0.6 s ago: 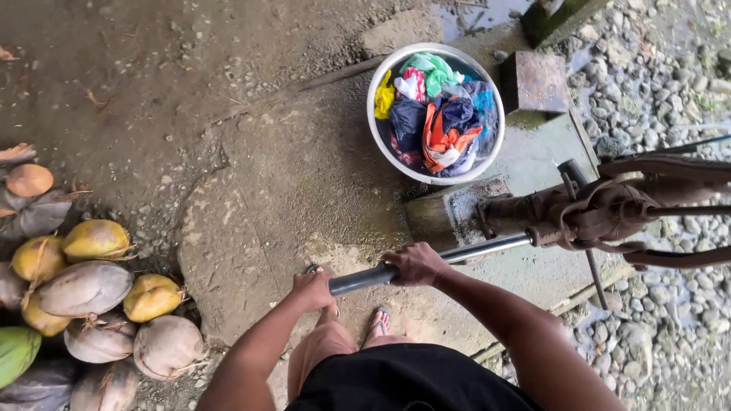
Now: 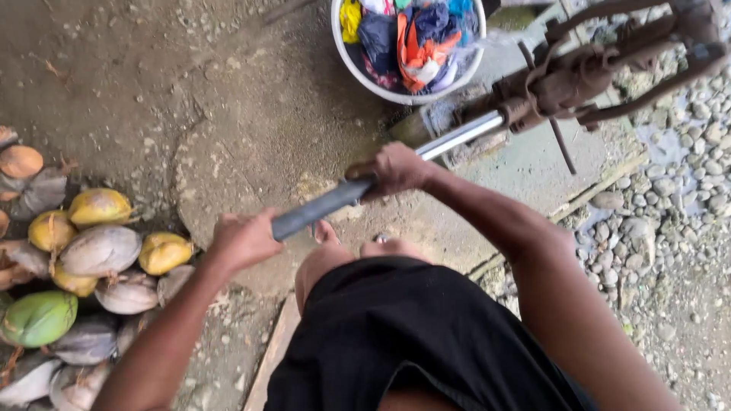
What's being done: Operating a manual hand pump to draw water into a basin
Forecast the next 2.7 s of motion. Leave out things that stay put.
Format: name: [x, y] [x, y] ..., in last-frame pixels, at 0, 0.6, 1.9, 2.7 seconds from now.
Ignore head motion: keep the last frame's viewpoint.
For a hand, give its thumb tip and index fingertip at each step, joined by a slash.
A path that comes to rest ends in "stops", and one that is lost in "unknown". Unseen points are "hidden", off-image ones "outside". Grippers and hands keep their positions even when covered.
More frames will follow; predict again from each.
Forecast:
metal pump handle with gray grip: [386, 175] [390, 188] [392, 169] [399, 164]
left hand: [285, 247]/[278, 225] [294, 266]/[276, 242] [267, 273]/[248, 266] [245, 321]/[240, 315]
right hand: [360, 205]/[347, 177] [376, 220]/[360, 185] [367, 173]/[363, 160] [417, 225]/[412, 213]

